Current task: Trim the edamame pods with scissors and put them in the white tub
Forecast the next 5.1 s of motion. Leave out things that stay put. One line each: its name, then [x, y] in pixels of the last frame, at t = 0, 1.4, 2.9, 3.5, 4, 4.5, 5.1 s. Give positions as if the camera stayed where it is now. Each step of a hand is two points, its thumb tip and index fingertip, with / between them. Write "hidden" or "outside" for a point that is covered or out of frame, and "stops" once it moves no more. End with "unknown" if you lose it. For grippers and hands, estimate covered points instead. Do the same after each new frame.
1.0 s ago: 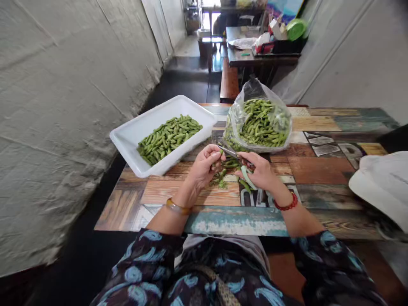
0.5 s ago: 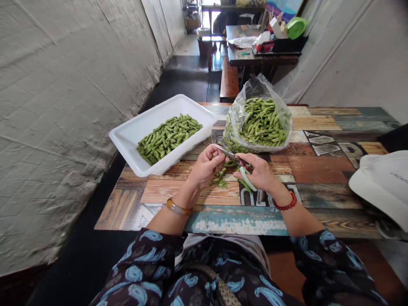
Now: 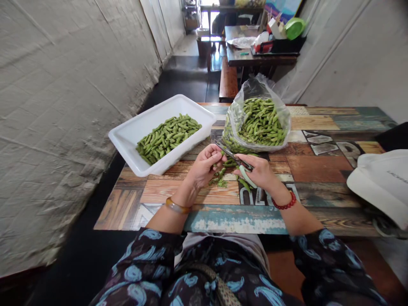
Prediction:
scissors with pale green handles: [237, 160] [238, 158] [239, 157] [238, 160] [244, 153] [244, 155] [239, 157]
handful of green edamame pods: [219, 158] [218, 158] [215, 151] [213, 156] [212, 161] [213, 158] [214, 155]
left hand: [224, 154]/[221, 153] [225, 154]/[220, 155] [219, 149]/[212, 150] [227, 156]/[223, 157] [219, 148]/[217, 155] [233, 167]/[232, 167] [226, 155]/[224, 152]
right hand: [234, 171]/[233, 157] [235, 171]/[235, 155] [237, 169]/[236, 154] [233, 174]/[234, 156] [240, 163]/[241, 150] [238, 164]/[240, 150] [236, 170]/[237, 154]

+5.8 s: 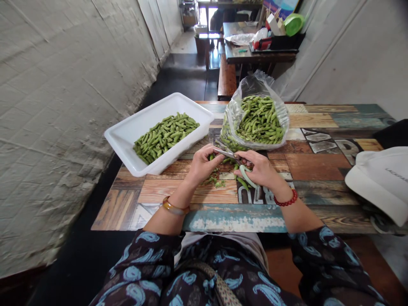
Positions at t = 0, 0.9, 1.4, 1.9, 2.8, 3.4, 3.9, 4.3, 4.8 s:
scissors with pale green handles: [237, 158] [243, 150] [236, 156] [238, 153] [233, 157] [235, 154] [248, 148] [252, 146] [247, 148]
left hand: [225, 156]/[226, 157] [217, 149]/[212, 151] [220, 152]/[219, 150] [218, 147]/[217, 150] [222, 150]/[222, 151] [221, 150]/[220, 151] [162, 113]/[159, 117] [220, 147]/[219, 151] [233, 161]/[232, 162]
right hand: [235, 172]/[234, 156] [238, 163]/[239, 150] [233, 168]/[233, 152] [234, 165]/[235, 151] [230, 169]/[231, 152] [232, 165]/[233, 151] [240, 158]/[245, 143] [244, 155]/[248, 142] [241, 158]/[244, 144]

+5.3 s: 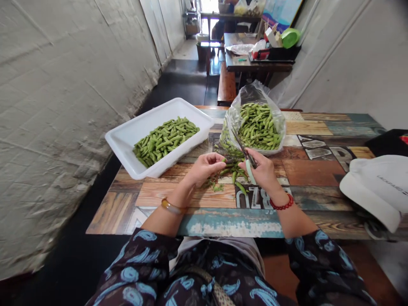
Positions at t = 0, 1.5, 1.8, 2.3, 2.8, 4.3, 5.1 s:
scissors with pale green handles: [245, 152] [241, 158] [235, 162] [233, 164] [231, 165] [243, 159] [233, 165]
handful of green edamame pods: [224, 162] [208, 154] [212, 155] [215, 159] [214, 160] [219, 159] [211, 160]
left hand: [228, 164]/[224, 163] [217, 154]/[212, 154] [216, 155]/[210, 154] [220, 158]/[215, 158] [220, 157]/[215, 159] [225, 161]/[219, 162] [224, 160]/[221, 161]
right hand: [240, 163]/[243, 150] [235, 167]/[236, 154] [230, 174]/[231, 157] [228, 176]/[228, 159] [227, 178]/[227, 161] [236, 167]/[237, 152] [229, 178]/[229, 161]

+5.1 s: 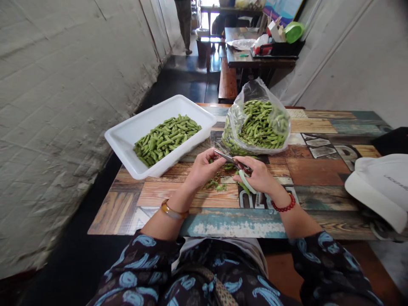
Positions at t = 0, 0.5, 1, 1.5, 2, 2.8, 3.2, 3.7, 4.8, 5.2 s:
scissors with pale green handles: [237, 164] [239, 161] [237, 161] [236, 164] [236, 164] [244, 157] [252, 152] [251, 154] [241, 161] [241, 163]
handful of green edamame pods: [214, 159] [215, 156] [218, 157] [212, 157] [211, 158] [215, 158] [226, 162] hidden [221, 157] [217, 156]
left hand: [228, 159]/[224, 160] [224, 156]/[218, 157] [222, 154]/[219, 153] [226, 158]/[219, 156] [226, 157]/[219, 158] [220, 153]/[216, 154] [234, 160]/[236, 157] [239, 169]/[237, 171] [225, 152]/[223, 153] [230, 156]/[225, 158]
right hand: [232, 177]/[232, 160] [235, 172]/[235, 158] [233, 174]/[233, 158] [233, 176]/[231, 159] [234, 175]/[232, 161] [239, 166]/[240, 152] [244, 162]/[247, 146] [243, 163]/[246, 147] [238, 175]/[235, 158] [237, 174]/[236, 159]

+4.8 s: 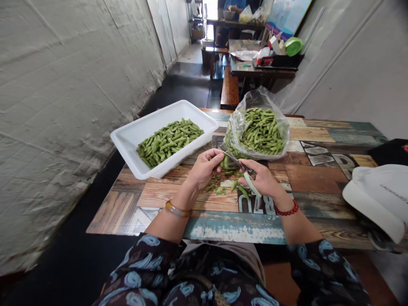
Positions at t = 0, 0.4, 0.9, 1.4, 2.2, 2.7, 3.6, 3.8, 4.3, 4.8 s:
handful of green edamame pods: [222, 161] [218, 159] [223, 158] [221, 157] [217, 158] [216, 160] [214, 160] [217, 159] stops
left hand: [226, 155]/[224, 157] [231, 160]/[226, 162] [230, 160]/[224, 164] [224, 155]/[224, 152] [229, 159]/[226, 157] [229, 160]/[227, 161] [218, 156]/[220, 150] [216, 160]/[222, 149] [223, 153]/[219, 154] [224, 154]/[224, 150]

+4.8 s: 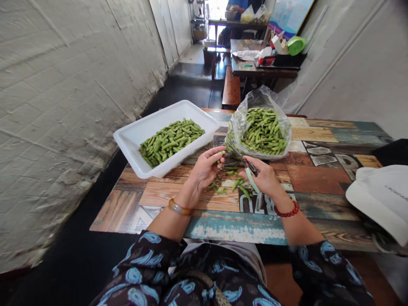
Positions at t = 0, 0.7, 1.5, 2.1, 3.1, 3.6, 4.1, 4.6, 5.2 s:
left hand: [225, 154]/[225, 150] [230, 158]/[228, 155] [230, 158]/[225, 158] [234, 175]/[233, 174] [227, 156]/[223, 155] [231, 158]/[226, 158] [227, 154]/[221, 155] [232, 158]/[229, 161] [233, 160]/[233, 160]

